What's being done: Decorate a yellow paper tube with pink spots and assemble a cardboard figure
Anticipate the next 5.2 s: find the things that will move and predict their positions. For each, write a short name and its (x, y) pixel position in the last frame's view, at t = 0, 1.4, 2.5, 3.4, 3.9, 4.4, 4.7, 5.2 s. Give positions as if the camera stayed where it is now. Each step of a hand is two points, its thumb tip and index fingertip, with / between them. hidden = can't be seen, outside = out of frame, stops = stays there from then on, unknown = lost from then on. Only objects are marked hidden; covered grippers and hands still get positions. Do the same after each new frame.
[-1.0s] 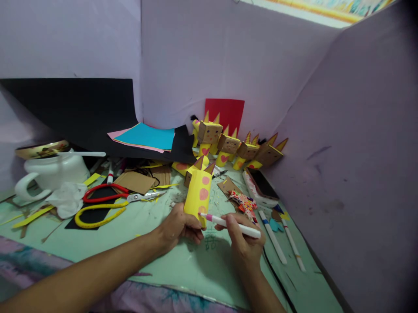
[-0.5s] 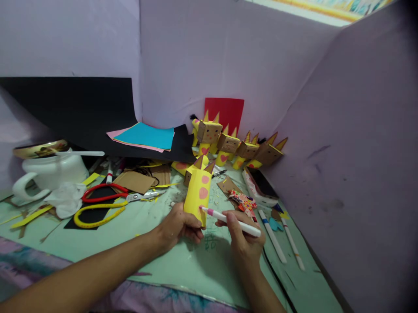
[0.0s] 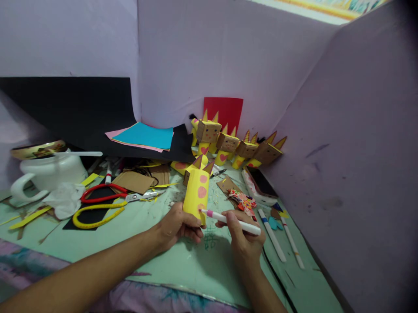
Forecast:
right hand: (228, 214)/(220, 224) (232, 211)/(224, 220) (229, 212)/(221, 225) (232, 212)/(223, 224) (234, 212)/(224, 223) (234, 211)/(224, 225) (238, 212)/(228, 222) (230, 213)/(223, 223)

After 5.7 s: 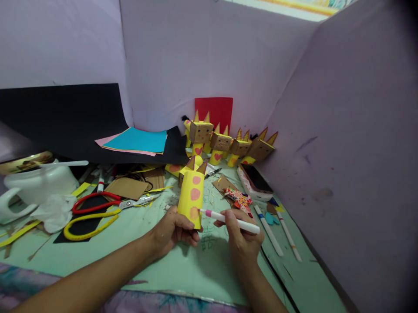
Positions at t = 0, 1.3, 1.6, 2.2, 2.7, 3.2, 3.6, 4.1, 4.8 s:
right hand: (227, 211)/(219, 220) (222, 214)/(215, 231) (223, 213)/(216, 228) (223, 214)/(215, 226) (224, 213)/(217, 226) (221, 215)/(214, 229) (225, 212)/(217, 225) (222, 214)/(215, 227) (225, 212)/(218, 221)

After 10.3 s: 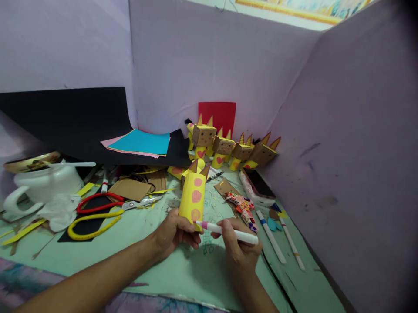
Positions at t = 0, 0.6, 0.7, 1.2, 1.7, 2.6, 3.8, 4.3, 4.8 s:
white marker with pink tip: (229, 232) (234, 230) (233, 231) (234, 231) (234, 230) (232, 230) (231, 217) (226, 221) (226, 224)
right hand: (224, 220)/(217, 236) (230, 218)/(221, 231) (229, 218)/(220, 232) (229, 218)/(220, 233) (229, 218)/(220, 230) (229, 218)/(220, 224) (230, 213)/(228, 211) (223, 219)/(220, 217) (224, 222)/(222, 220)

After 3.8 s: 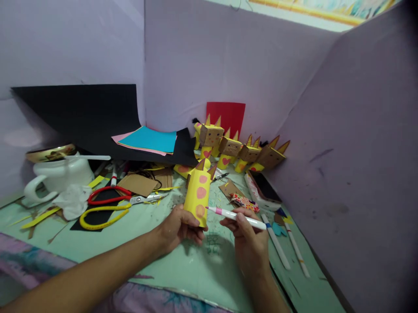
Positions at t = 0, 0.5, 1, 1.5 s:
white marker with pink tip: (238, 217) (232, 221) (232, 224) (238, 224)
right hand: (237, 214)/(234, 212) (229, 219)/(226, 216) (231, 222)/(227, 220) (235, 222)/(231, 221)

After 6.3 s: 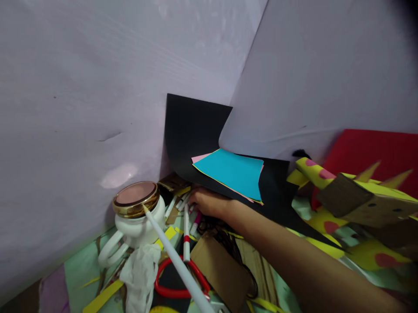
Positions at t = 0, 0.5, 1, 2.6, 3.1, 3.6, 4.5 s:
white marker with purple band: (195, 225) (195, 237) outside hidden hidden hidden hidden
right hand: (196, 204)/(193, 210) (196, 230)/(197, 232) unknown

